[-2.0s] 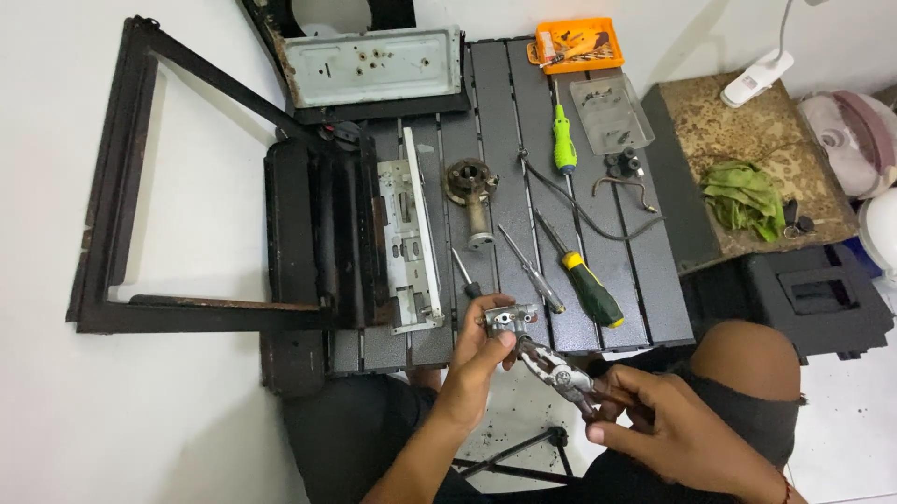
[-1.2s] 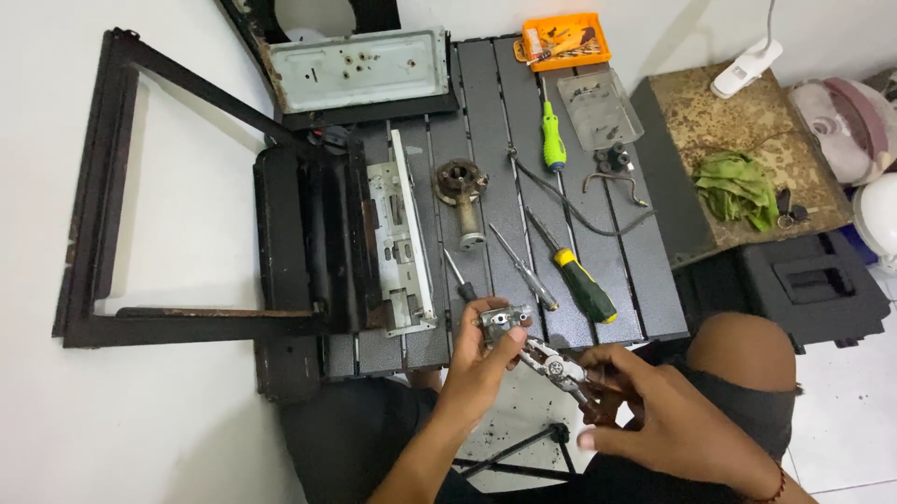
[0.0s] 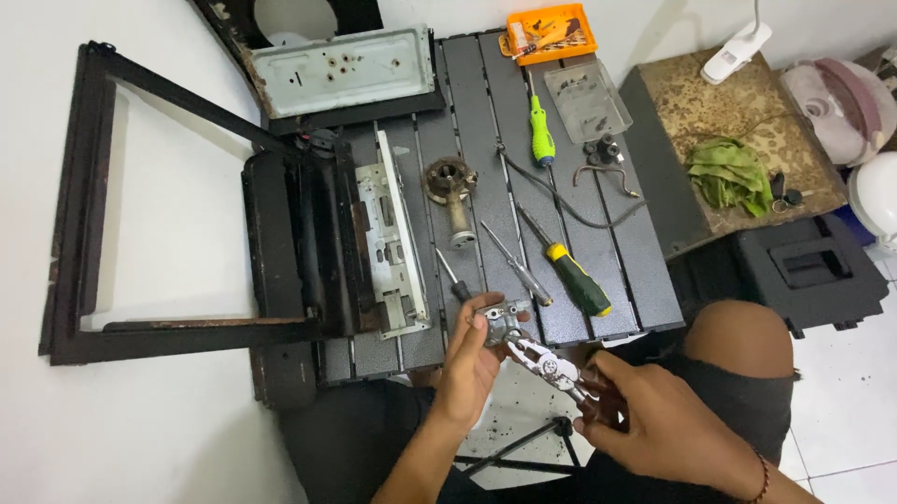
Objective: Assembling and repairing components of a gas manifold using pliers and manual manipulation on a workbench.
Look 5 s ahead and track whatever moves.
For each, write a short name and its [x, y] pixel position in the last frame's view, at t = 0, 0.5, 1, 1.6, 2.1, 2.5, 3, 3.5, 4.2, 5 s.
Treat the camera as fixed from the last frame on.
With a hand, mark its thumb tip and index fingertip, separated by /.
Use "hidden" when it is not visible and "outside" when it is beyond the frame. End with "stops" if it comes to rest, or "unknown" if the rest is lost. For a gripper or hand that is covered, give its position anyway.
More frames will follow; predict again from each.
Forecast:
gray metal gas valve body: [502, 321] [499, 324] [499, 321] [501, 323] [501, 330] [498, 329] [488, 315] [423, 318] [416, 330] [440, 341]
brown-handled pliers: [576, 386] [574, 389] [575, 388] [572, 386] [586, 368] [591, 358] [592, 336] [585, 265] [618, 266] [614, 276]
small silver nut: hidden hidden hidden hidden hidden [517, 317] [446, 270] stops
left hand: [483, 318]/[501, 298] [481, 322]/[499, 306] [502, 335]/[503, 308] [518, 336]/[507, 307] [515, 358]/[508, 310] [519, 347]/[510, 315] [497, 334]/[492, 303] [430, 344]/[423, 302] [425, 359]/[418, 312] [458, 365]/[443, 320]
right hand: [578, 426]/[600, 401] [591, 425]/[604, 397] [591, 427]/[601, 393] [585, 422]/[595, 395] [604, 410]/[612, 394] [603, 394]/[556, 341] [604, 383]/[571, 325] [575, 293]/[582, 251] [622, 297]/[620, 251] [611, 301]/[622, 259]

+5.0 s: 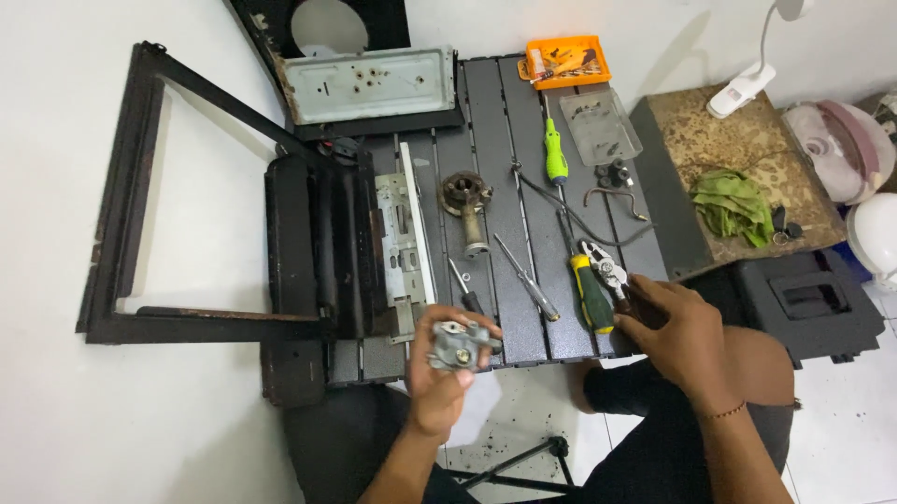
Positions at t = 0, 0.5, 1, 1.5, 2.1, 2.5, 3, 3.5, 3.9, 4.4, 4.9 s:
gray metal gas valve body: [458, 346] [464, 352] [465, 345] [484, 340] [485, 341] [489, 339] [499, 333] stops
small silver nut: [465, 277] [465, 277] [499, 296] [536, 315] [509, 348] [511, 349] [524, 340] stops
left hand: [474, 370]/[462, 325] [476, 377]/[468, 334] [480, 367]/[470, 331] [504, 362]/[488, 324] [507, 356]/[491, 322] [510, 355]/[497, 321] [521, 347]/[504, 314] stops
right hand: [620, 319]/[632, 278] [504, 304]/[485, 282] [477, 298]/[479, 292] [545, 315]/[529, 309] [517, 351]/[508, 333] [520, 354]/[507, 333] [527, 346]/[521, 328] [525, 351]/[512, 319] [535, 352]/[514, 325] stops

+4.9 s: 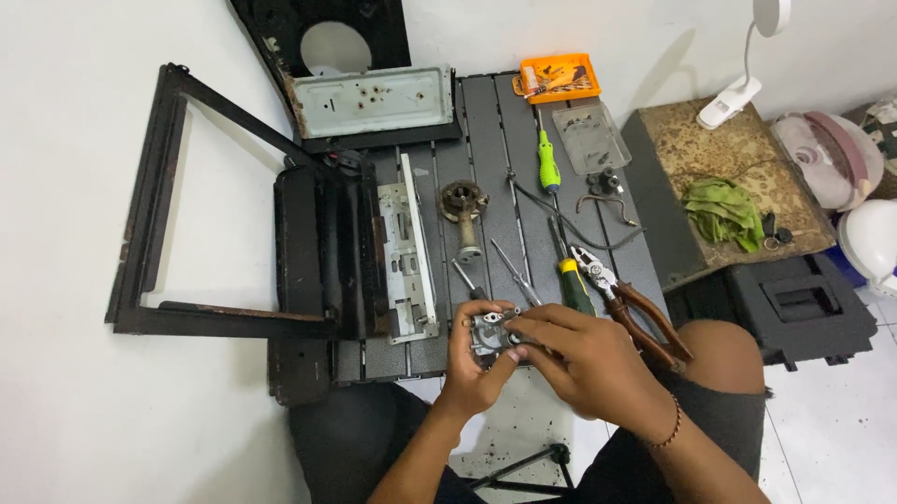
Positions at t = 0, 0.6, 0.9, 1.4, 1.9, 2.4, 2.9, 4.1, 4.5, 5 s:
gray metal gas valve body: [492, 332] [481, 326] [478, 321] [482, 325] [482, 325] [478, 327] [477, 329] [478, 336] stops
brown-handled pliers: [619, 294] [619, 294] [616, 294] [628, 290] [552, 359] [545, 373] [547, 374] [541, 368] [534, 367] [527, 373]
small silver nut: [513, 337] [495, 330] [491, 325] [498, 329] hidden hidden hidden hidden hidden hidden
left hand: [517, 348]/[499, 314] [501, 346]/[485, 314] [497, 340]/[482, 309] [502, 343]/[486, 311] [487, 339]/[485, 312] [481, 338]/[483, 315] [485, 338]/[483, 317] [502, 330]/[482, 325] [501, 325]/[483, 325] [492, 319]/[483, 320]
right hand: [522, 349]/[507, 323] [621, 304]/[621, 267] [605, 327]/[617, 282] [631, 317]/[641, 309] [554, 383]/[541, 328] [557, 394]/[535, 349] [555, 393]/[534, 347] [555, 389]/[530, 347] [536, 388]/[510, 336] [533, 385]/[508, 336]

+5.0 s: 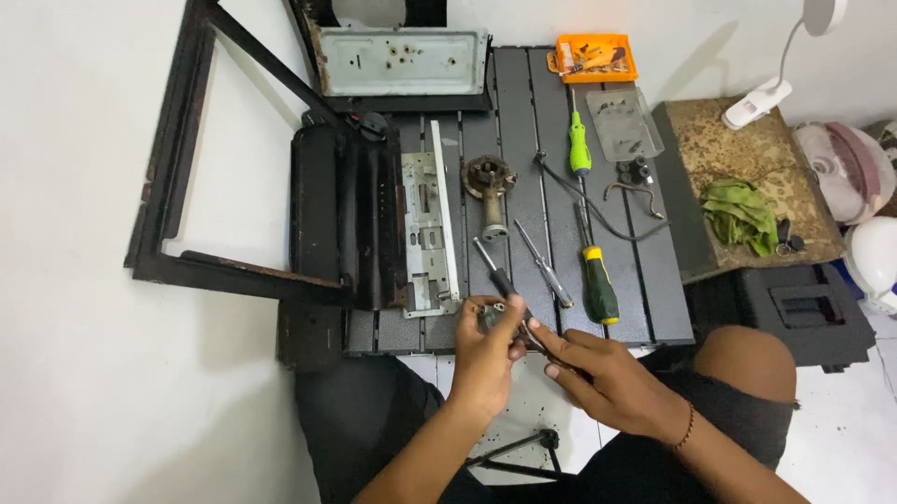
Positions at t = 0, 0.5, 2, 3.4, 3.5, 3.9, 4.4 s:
gray metal gas valve body: [495, 318] [509, 322] [528, 345] [521, 312] [514, 313] [523, 317] [529, 331]
brown-handled pliers: [555, 357] [552, 362] [568, 396] [614, 363] [620, 360] [680, 282] [635, 283]
left hand: [518, 300]/[503, 301] [493, 301]/[501, 310] [527, 361]/[530, 342] [531, 331]/[514, 302] [533, 325]/[511, 300] [533, 325]/[516, 306] [512, 312]/[529, 324]
right hand: [553, 369]/[531, 318] [545, 374]/[533, 324] [546, 405]/[547, 349] [559, 360]/[564, 304] [567, 355]/[574, 301] [641, 289]/[670, 232] [610, 286]/[616, 267]

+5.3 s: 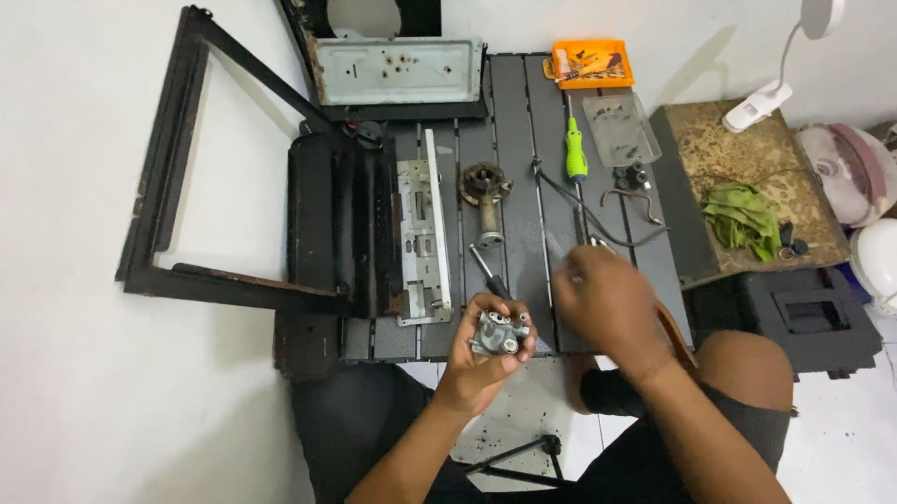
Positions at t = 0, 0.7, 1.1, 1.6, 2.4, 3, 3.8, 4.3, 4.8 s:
slim clear tester screwdriver: [562, 259] hidden hidden hidden hidden hidden [576, 359] [572, 339] [570, 328]
small silver nut: [510, 344] [511, 342] [515, 343] [524, 343] [523, 337] [528, 341] hidden hidden hidden
left hand: [514, 360]/[503, 319] [515, 352]/[502, 315] [519, 352]/[504, 317] [530, 354]/[511, 317] [523, 344]/[511, 308] [530, 354]/[515, 309] [528, 349]/[511, 306] [528, 342]/[508, 307] [527, 337]/[506, 307]
right hand: [562, 270]/[573, 280] [559, 343]/[534, 334] [560, 352]/[537, 340] [580, 347]/[540, 339] [575, 342]/[543, 337] [569, 335]/[551, 329] [545, 332]/[537, 341] [539, 335]/[534, 327] [533, 330]/[533, 321]

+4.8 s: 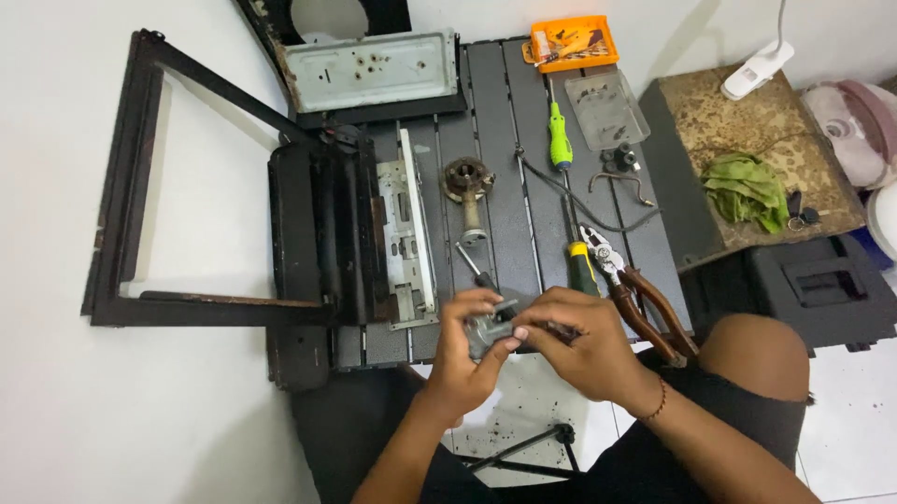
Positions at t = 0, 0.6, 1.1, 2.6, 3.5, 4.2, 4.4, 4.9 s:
slim clear tester screwdriver: [552, 328] [556, 366] [543, 368] [566, 319] [529, 371] [525, 247] [521, 241] [533, 275]
left hand: [510, 339]/[487, 309] [488, 336]/[508, 311] [496, 319]/[499, 315] [507, 336]/[496, 305] [511, 349]/[491, 316] [490, 336]/[479, 310] [486, 334]/[476, 307] [491, 344]/[484, 316]
right hand: [514, 331]/[515, 323] [514, 348]/[514, 333] [507, 345]/[504, 334] [532, 317]/[528, 310] [522, 356]/[502, 337] [539, 277]/[536, 268] [525, 262]/[533, 263] [615, 324]/[639, 279]

